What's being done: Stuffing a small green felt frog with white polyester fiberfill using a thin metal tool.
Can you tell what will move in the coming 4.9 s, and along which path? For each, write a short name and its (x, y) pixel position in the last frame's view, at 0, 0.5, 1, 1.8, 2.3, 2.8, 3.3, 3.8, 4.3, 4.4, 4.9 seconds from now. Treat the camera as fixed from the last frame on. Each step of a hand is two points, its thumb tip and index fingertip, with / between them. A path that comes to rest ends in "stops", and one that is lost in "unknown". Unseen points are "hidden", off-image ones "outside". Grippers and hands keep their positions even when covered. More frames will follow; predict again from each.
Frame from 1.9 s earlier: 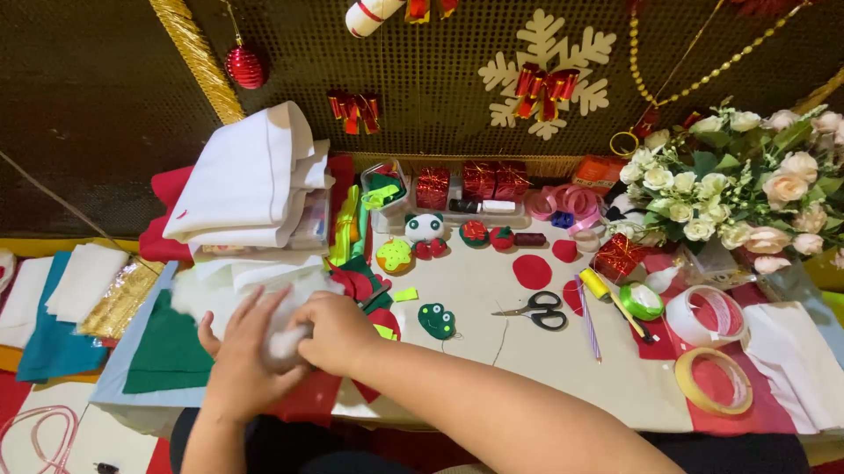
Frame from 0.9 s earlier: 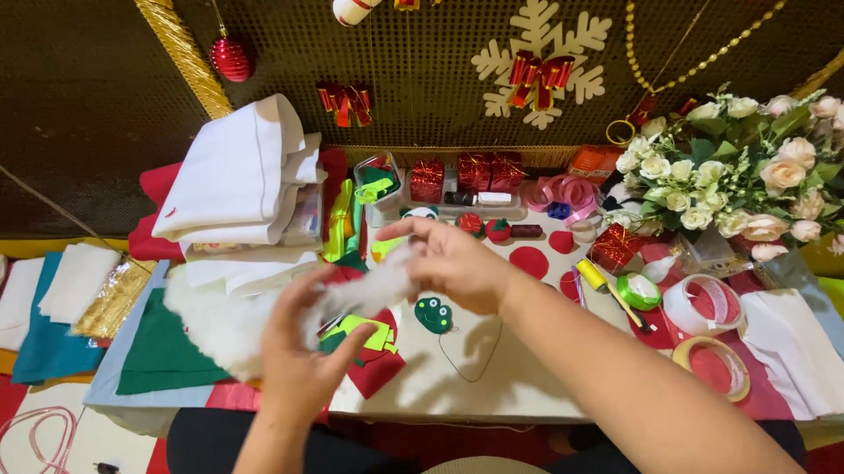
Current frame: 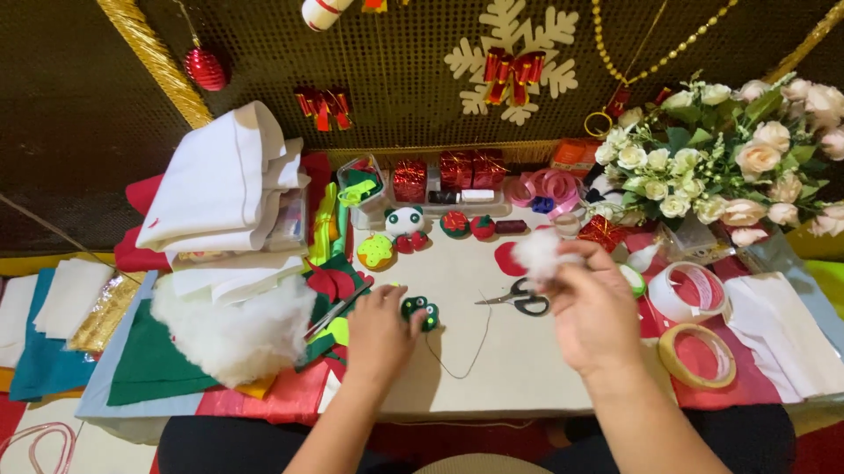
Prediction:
small tuft of white fiberfill: (539, 254) (462, 324) hidden hidden (411, 314) (448, 337) (435, 318) (447, 333) (459, 351) (452, 346) (455, 310)
metal tweezers: (332, 313) (332, 313) (324, 318) (419, 285) (521, 277) (540, 361) (569, 343) (555, 352) (556, 350) (561, 329) (540, 339)
left hand: (423, 312)/(403, 288) (462, 320)/(482, 307) (333, 305)/(351, 342) (382, 318)/(387, 300) (414, 326)/(431, 284) (444, 334)/(454, 316) (445, 319)/(461, 311) (441, 326)/(445, 314) (484, 352)/(487, 342) (469, 338)/(487, 335) (459, 304)/(440, 301)
right hand: (553, 268)/(561, 252) (465, 342)/(464, 342) (619, 345)/(624, 312) (491, 358)/(482, 306) (512, 310)/(507, 290) (504, 387)/(497, 372) (529, 377)/(525, 373) (537, 402)/(528, 393) (523, 374)/(516, 377) (530, 363)/(529, 357) (513, 359)/(505, 363)

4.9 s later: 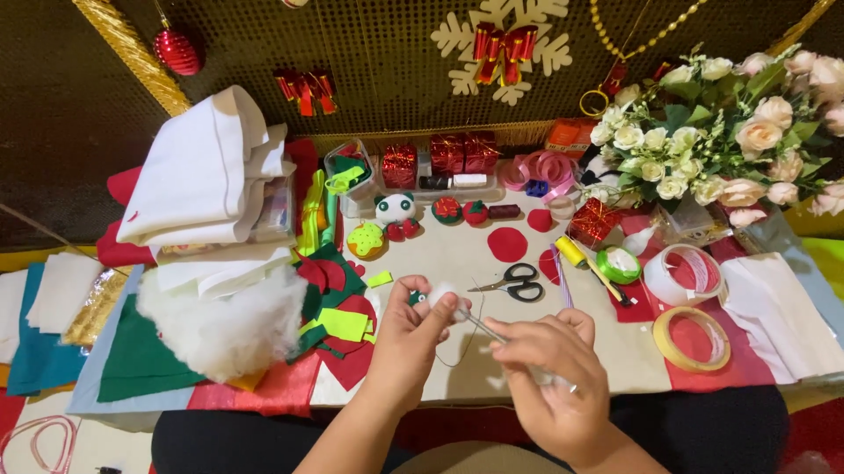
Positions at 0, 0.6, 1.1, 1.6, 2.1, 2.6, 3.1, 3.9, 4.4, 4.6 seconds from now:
green felt frog: (417, 299) (417, 299) (417, 299) (417, 299) (417, 299) (417, 299) (418, 307) (459, 325) (459, 333) (464, 339)
small tuft of white fiberfill: (446, 302) (482, 303) (457, 312) (444, 311) (453, 326) (462, 333) (496, 290) (521, 349) (503, 350) (496, 351)
metal tweezers: (517, 350) (558, 342) (535, 338) (537, 373) (545, 348) (543, 331) (582, 300) (574, 360) (527, 359) (526, 356)
left hand: (450, 295)/(431, 293) (469, 312)/(494, 288) (461, 312)/(465, 302) (437, 293)/(436, 304) (469, 333)/(468, 320) (465, 339)/(481, 315) (416, 311)/(420, 284) (441, 322)/(453, 321) (453, 332)/(468, 336) (464, 346)/(475, 343)
right hand: (504, 352)/(495, 357) (533, 344)/(539, 354) (529, 347)/(540, 350) (522, 381)/(508, 380) (535, 359)/(535, 358) (533, 334)/(538, 327) (577, 300)/(589, 293) (543, 370)/(517, 325) (512, 359)/(479, 328) (507, 359)/(482, 333)

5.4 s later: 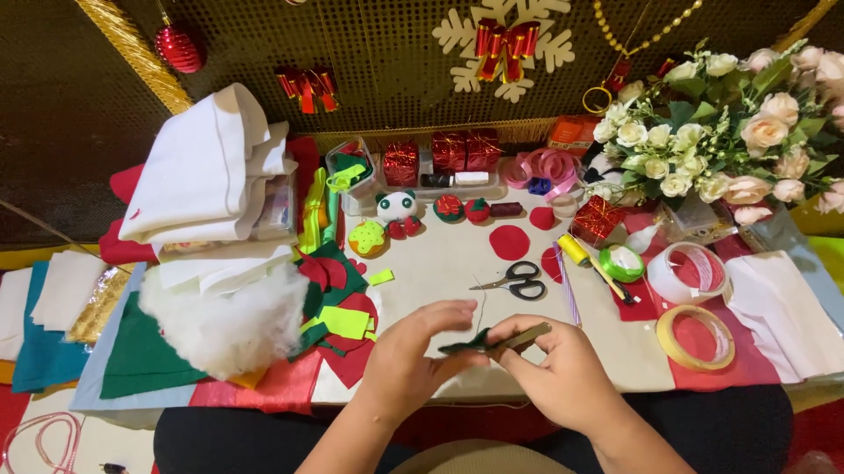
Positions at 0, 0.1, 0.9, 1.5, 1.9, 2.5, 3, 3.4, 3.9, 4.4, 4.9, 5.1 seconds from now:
green felt frog: (468, 345) (471, 343) (476, 333) (459, 330) (455, 334) (454, 347) (443, 337) (440, 336) (447, 345) (456, 346) (465, 347) (468, 341)
small tuft of white fiberfill: (475, 371) (475, 368) (478, 368) (487, 398) (493, 332) (479, 341) (481, 321) (478, 315) (482, 330) (505, 326) (502, 340) (515, 331)
metal tweezers: (520, 340) (523, 338) (507, 354) (517, 365) (600, 330) (577, 359) (577, 322) (574, 322) (579, 325) (550, 334) (539, 355) (549, 338)
left hand: (486, 365)/(466, 320) (480, 360)/(466, 294) (476, 365)/(489, 311) (461, 327)/(462, 314) (464, 338)/(463, 319) (504, 358)/(467, 330) (470, 332)/(469, 318) (467, 335)/(461, 319) (471, 345)/(472, 325) (493, 355)/(478, 315) (495, 373)/(479, 297) (489, 369)/(473, 317)
right hand: (501, 349)/(486, 341) (502, 345)/(489, 336) (491, 360)/(491, 365) (497, 373)/(463, 324) (589, 335)/(610, 318) (548, 364)/(552, 362) (554, 322)/(572, 313) (556, 317)/(569, 313) (557, 323)/(570, 315) (502, 339)/(494, 321) (500, 351)/(492, 344) (509, 342)/(501, 331)

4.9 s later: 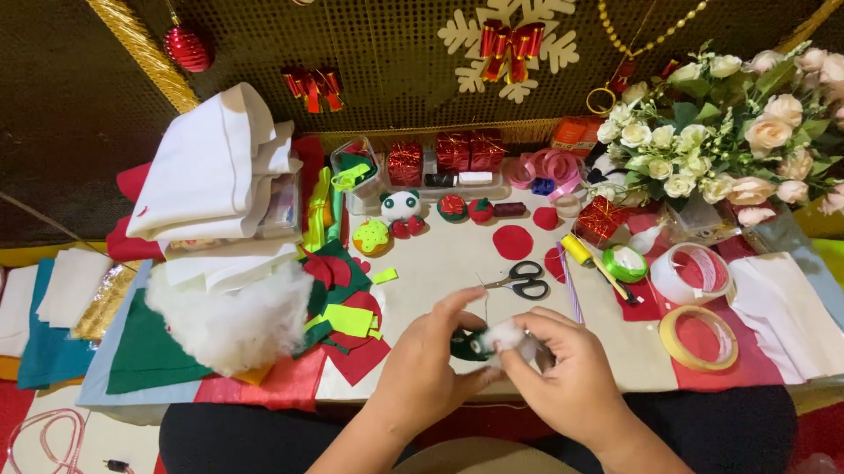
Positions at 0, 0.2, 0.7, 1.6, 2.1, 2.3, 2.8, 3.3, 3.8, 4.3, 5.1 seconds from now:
green felt frog: (470, 344) (473, 337) (459, 326) (462, 327) (461, 333) (463, 338) (465, 335) (493, 324) (476, 324) (477, 316) (475, 314)
metal tweezers: (543, 353) (553, 335) (534, 360) (520, 350) hidden hidden hidden (532, 326) (516, 333) (520, 334) (526, 337)
left hand: (499, 370)/(483, 295) (493, 366)/(477, 314) (483, 333)/(483, 337) (489, 339)/(483, 338) (492, 347)/(492, 334) (499, 353)/(496, 338) (500, 352)/(497, 338) (491, 353)/(489, 312) (487, 337)/(488, 317) (482, 322)/(489, 303) (467, 317)/(478, 307)
right hand: (504, 348)/(496, 341) (513, 340)/(505, 328) (506, 346)/(487, 329) (528, 364)/(514, 319) (526, 342)/(503, 333) (519, 352)/(501, 345) (531, 340)/(505, 343) (549, 332)/(537, 326) (540, 331)/(520, 333) (518, 332)/(510, 327) (515, 340)/(513, 320)

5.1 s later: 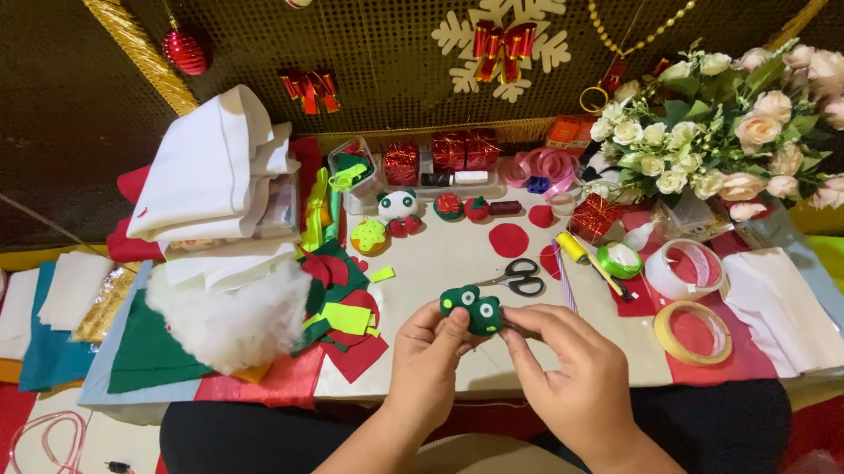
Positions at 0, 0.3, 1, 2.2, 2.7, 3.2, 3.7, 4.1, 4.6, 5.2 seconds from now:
green felt frog: (471, 309) (474, 308) (477, 317) (480, 308) (482, 314) (476, 306) (440, 288) (420, 294) stops
metal tweezers: (521, 330) (531, 338) (524, 328) (533, 327) (519, 333) (525, 318) (573, 302) (526, 284) (340, 295) (341, 285)
left hand: (463, 312)/(474, 303) (465, 311)/(474, 308) (460, 309)/(461, 304) (462, 307)/(469, 280) (466, 306)/(474, 290) (462, 305)/(468, 290) (431, 292)/(423, 273) (268, 302)/(281, 303) (339, 339)/(336, 328) (321, 319)/(281, 308)
right hand: (510, 334)/(508, 314) (510, 336)/(511, 317) (525, 332)/(519, 321) (536, 330)/(530, 319) (531, 332)/(521, 326) (557, 329)/(546, 326) (558, 303)/(554, 291) (501, 305)/(508, 296) (337, 333)/(324, 313) (321, 319)/(331, 308)

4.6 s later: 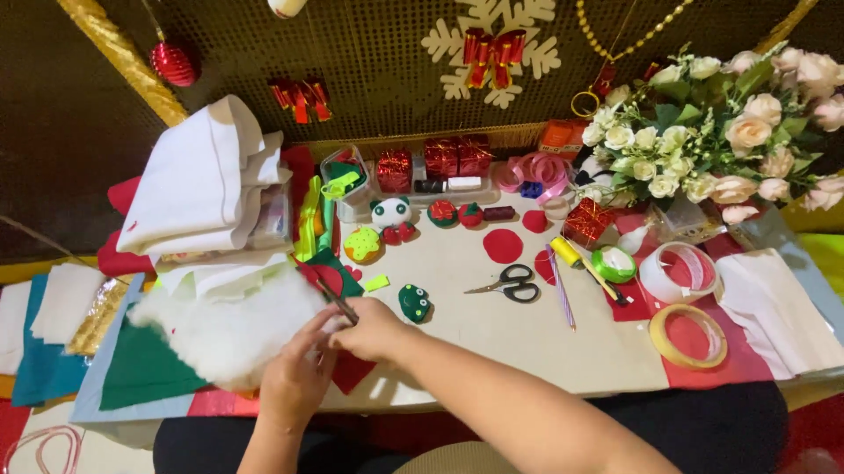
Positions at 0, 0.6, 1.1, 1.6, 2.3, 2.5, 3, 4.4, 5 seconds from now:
green felt frog: (414, 304) (414, 304) (414, 304) (414, 304) (414, 304) (414, 304) hidden (425, 315) (419, 334)
large clump of white fiberfill: (235, 329) (240, 326) (227, 326) (226, 311) (248, 288) (262, 283) (247, 314) stops
small tuft of white fiberfill: hidden hidden hidden (336, 332) (448, 336) (484, 306) (453, 304) (509, 293) (504, 297)
metal tweezers: (338, 302) (338, 292) (320, 323) (328, 333) (452, 311) (496, 276) (529, 272) (554, 279) (545, 276)
left hand: (337, 346)/(334, 334) (318, 326)/(278, 316) (318, 317)/(324, 318) (330, 289)/(305, 307) (252, 294)/(260, 257) (303, 325)/(259, 228) (428, 303)/(427, 290) (412, 322)/(425, 304) (424, 347)/(422, 332)
right hand: (334, 340)/(321, 320) (318, 326)/(328, 315) (357, 342)/(356, 340) (360, 335)/(364, 346) (485, 330)/(463, 340) (483, 309)/(462, 300) (474, 309)/(485, 298) (504, 299)/(524, 306) (509, 300)/(497, 290)

